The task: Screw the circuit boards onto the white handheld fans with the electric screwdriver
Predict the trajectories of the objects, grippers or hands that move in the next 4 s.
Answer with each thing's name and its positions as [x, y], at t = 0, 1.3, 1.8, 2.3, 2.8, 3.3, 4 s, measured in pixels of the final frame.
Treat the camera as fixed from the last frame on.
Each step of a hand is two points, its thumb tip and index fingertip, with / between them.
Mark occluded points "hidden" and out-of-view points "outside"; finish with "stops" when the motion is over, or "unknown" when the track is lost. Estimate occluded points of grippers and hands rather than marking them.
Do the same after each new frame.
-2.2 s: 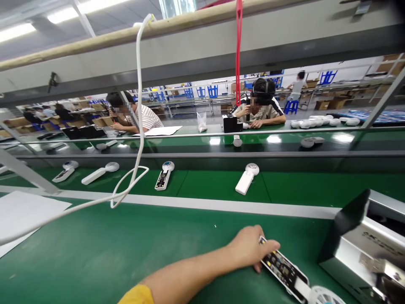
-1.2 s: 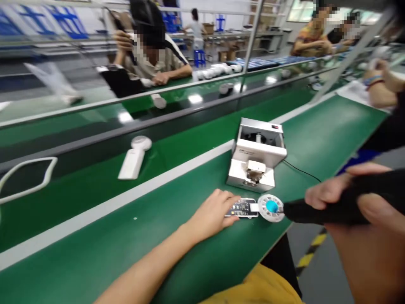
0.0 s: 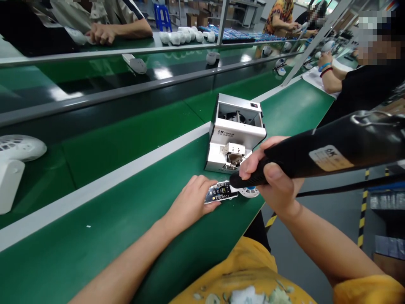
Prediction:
black electric screwdriver: [323, 152] [334, 133] [320, 178] [323, 163] [326, 143] [277, 156] [322, 142]
right hand: [266, 166]/[266, 149] [279, 142]/[281, 130] [272, 188]/[267, 170] unknown

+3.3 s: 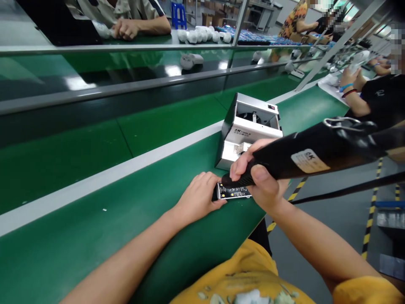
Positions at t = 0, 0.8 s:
black electric screwdriver: [304, 155] [358, 143]
right hand: [253, 165]/[249, 157] [320, 136]/[328, 121]

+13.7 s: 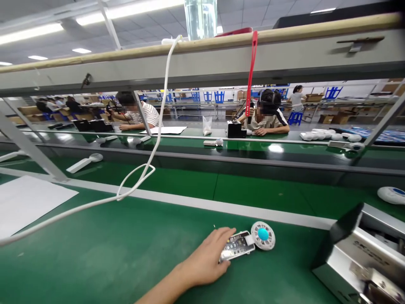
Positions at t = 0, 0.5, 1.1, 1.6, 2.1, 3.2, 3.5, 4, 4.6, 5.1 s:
white handheld fan with circuit board: [247, 241] [271, 283] outside outside outside outside outside outside outside outside
left hand: [226, 266]/[238, 232] [255, 303]/[260, 269] [291, 300]/[300, 279] outside/[328, 296] outside/[327, 297] outside/[329, 300] outside/[327, 298] outside/[328, 298] outside/[327, 285] outside/[321, 296]

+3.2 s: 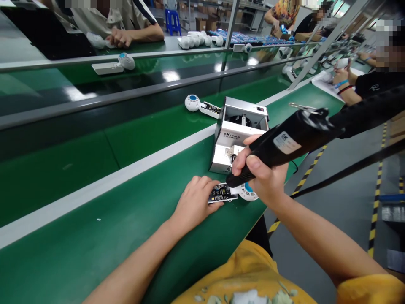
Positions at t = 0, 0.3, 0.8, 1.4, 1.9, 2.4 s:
white handheld fan with circuit board: [230, 193] [232, 191] [228, 191] [229, 193] [240, 191] [233, 192]
black electric screwdriver: [282, 145] [344, 134] [323, 177] [319, 172] [337, 142] [272, 153]
right hand: [248, 156]/[252, 143] [300, 129]/[307, 120] [275, 189]/[274, 170] [278, 183]/[273, 161] [285, 152]/[283, 135] [231, 165]/[234, 151]

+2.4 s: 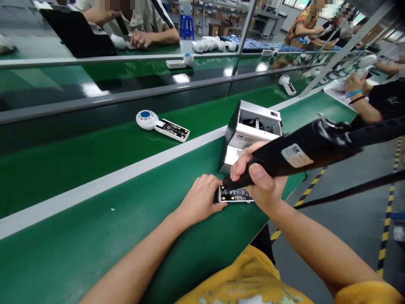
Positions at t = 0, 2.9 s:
white handheld fan with circuit board: [240, 194] [157, 125]
left hand: [223, 204]/[222, 188] [158, 130]/[161, 133]

